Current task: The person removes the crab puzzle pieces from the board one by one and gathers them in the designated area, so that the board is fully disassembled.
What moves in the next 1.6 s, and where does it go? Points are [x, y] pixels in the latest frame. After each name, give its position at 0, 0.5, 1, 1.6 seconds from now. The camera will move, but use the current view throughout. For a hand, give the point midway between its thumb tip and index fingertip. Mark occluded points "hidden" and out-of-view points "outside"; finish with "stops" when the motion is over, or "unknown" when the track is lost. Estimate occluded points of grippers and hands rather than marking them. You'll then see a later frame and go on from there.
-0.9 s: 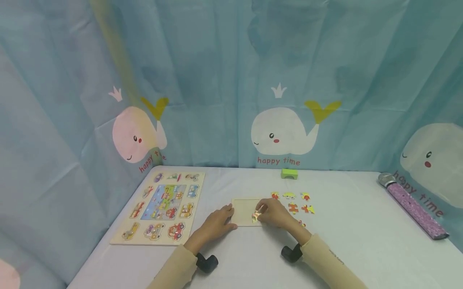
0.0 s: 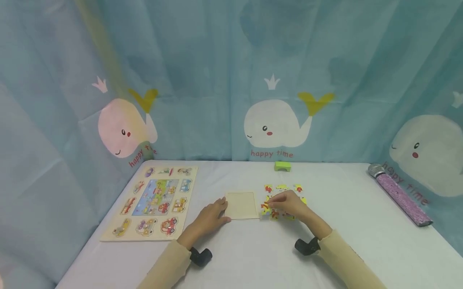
yellow and red crab puzzle piece: [265, 207] [303, 211] [306, 213] [306, 214]
right hand: [264, 206] [302, 210] [306, 213] [306, 214]

